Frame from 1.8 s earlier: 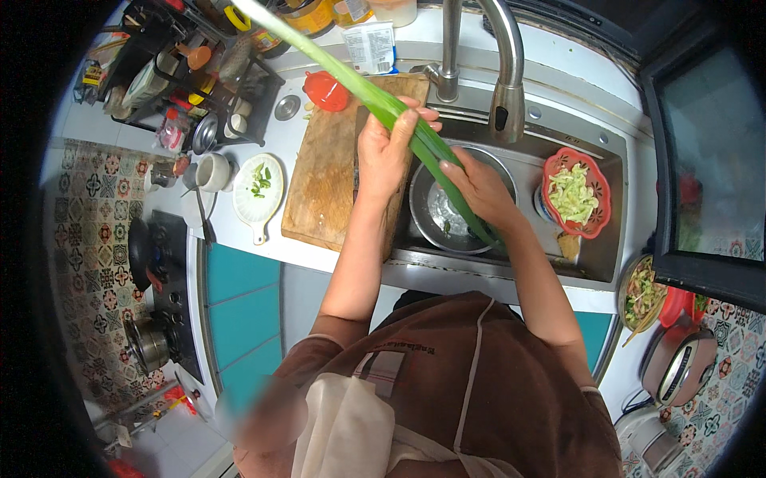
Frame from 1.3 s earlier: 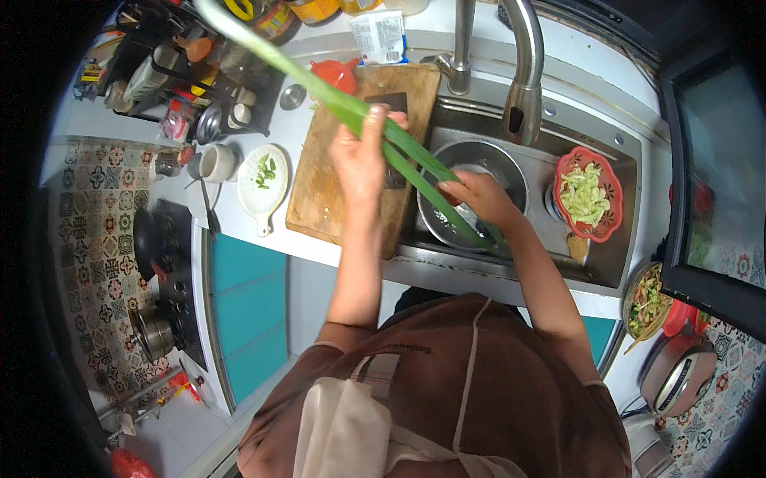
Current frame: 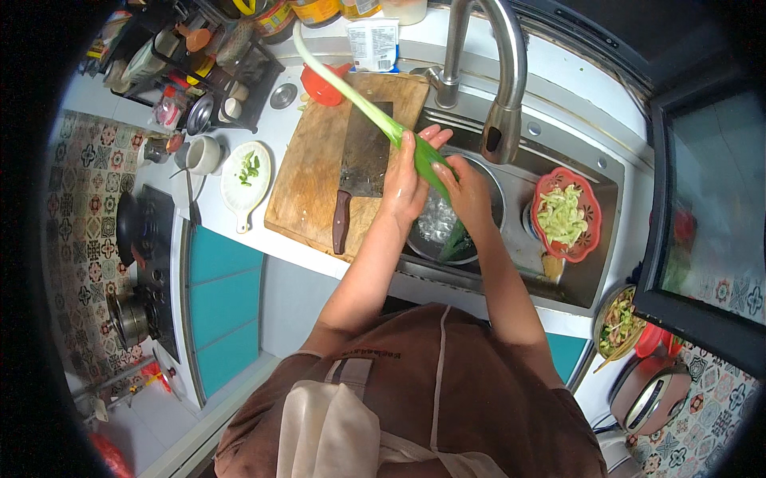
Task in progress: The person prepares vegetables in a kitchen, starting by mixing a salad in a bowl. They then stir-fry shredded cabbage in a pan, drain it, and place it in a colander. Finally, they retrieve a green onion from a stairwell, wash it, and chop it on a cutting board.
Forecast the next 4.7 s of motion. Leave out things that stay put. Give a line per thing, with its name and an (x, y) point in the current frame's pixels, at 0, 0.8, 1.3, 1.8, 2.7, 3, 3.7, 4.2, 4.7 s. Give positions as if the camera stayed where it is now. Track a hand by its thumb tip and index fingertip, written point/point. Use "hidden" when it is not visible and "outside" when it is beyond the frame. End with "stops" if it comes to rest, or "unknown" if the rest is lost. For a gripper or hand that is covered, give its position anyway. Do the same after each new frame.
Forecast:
long green onion: (409, 143) (417, 136) (397, 137) (385, 135) (350, 131) (336, 141) (254, 209) (381, 144) (334, 113)
left hand: (408, 133)/(434, 129) (426, 129)/(434, 122) (417, 138)/(423, 129) (406, 136)/(408, 125) (356, 119)/(360, 110) (332, 120)/(338, 111) (238, 189)/(235, 177) (400, 152)/(399, 144) (333, 119)/(338, 118)
right hand: (437, 168)/(443, 165) (425, 161)/(416, 167) (421, 187)/(408, 190) (428, 187)/(417, 199) (407, 193)/(404, 193) (417, 212)/(414, 221) (467, 194)/(461, 198) (471, 160)/(460, 169) (475, 212)/(476, 210)

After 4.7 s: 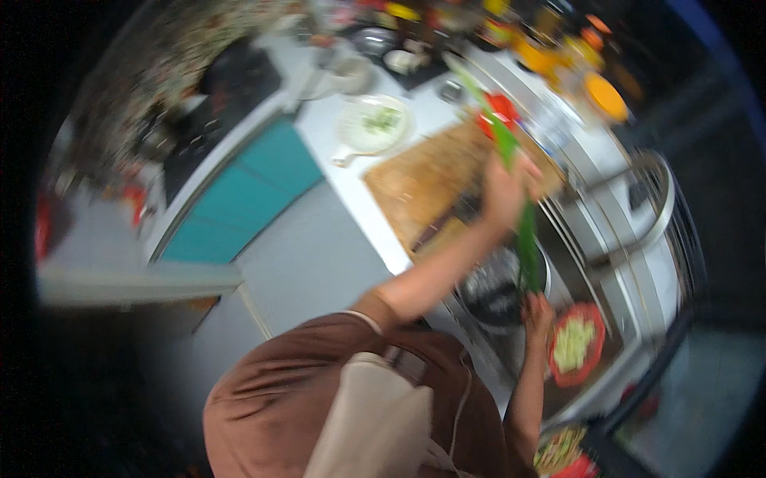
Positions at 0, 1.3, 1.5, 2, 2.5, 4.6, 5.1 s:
long green onion: (507, 149) (361, 145) (360, 142) (355, 120) (355, 113) (372, 199) (371, 200)
cleaver with brown handle: (469, 206) (469, 206) (469, 206) (469, 206) (469, 206) (469, 206) (494, 205)
left hand: (524, 159)/(525, 162) (320, 83)/(333, 66) (311, 82)/(321, 69) (313, 64)/(323, 65) (312, 56)/(320, 55) (302, 191)/(313, 196) (310, 187)/(315, 190)
right hand: (529, 297)/(529, 296) (529, 310)/(537, 312) (530, 309)/(534, 310) (541, 294)/(527, 302) (536, 292)/(525, 287) (469, 187)/(463, 169) (455, 247)/(480, 223)

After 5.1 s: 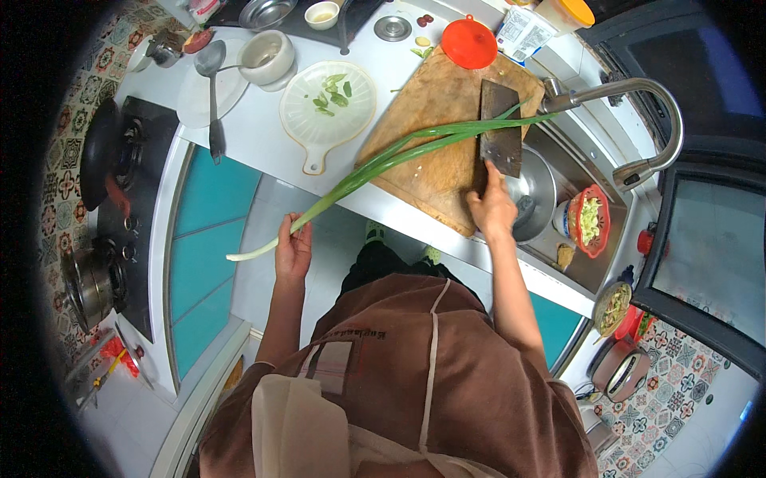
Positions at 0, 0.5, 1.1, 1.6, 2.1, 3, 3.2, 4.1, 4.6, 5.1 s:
long green onion: (349, 184) (356, 208) (322, 210) (282, 28) (400, 17) (405, 44) stops
cleaver with brown handle: (500, 141) (509, 208) (441, 180) (508, 206) (513, 215) (460, 188) (451, 186) (488, 200) (454, 178) (441, 168)
green onion leaf pieces: hidden hidden (472, 128) (472, 128) (472, 128) (456, 155) (454, 149) (447, 150) (438, 166) (426, 175)
left hand: (285, 218)/(291, 216) (293, 227)/(299, 227) (265, 228)/(272, 227) (311, 1)/(305, 18) outside (407, 201)/(409, 184) (409, 201)/(412, 188) (416, 181)/(421, 160) (410, 196)/(416, 181) (395, 204)/(401, 187)
right hand: (476, 195)/(491, 163) (519, 281)/(532, 269) (466, 231)/(475, 220) (512, 268)/(517, 263) (518, 280)/(527, 272) (504, 235)/(500, 220) (497, 233)/(492, 218) (511, 254)/(512, 244) (497, 229)/(492, 214) (480, 215)/(477, 202)

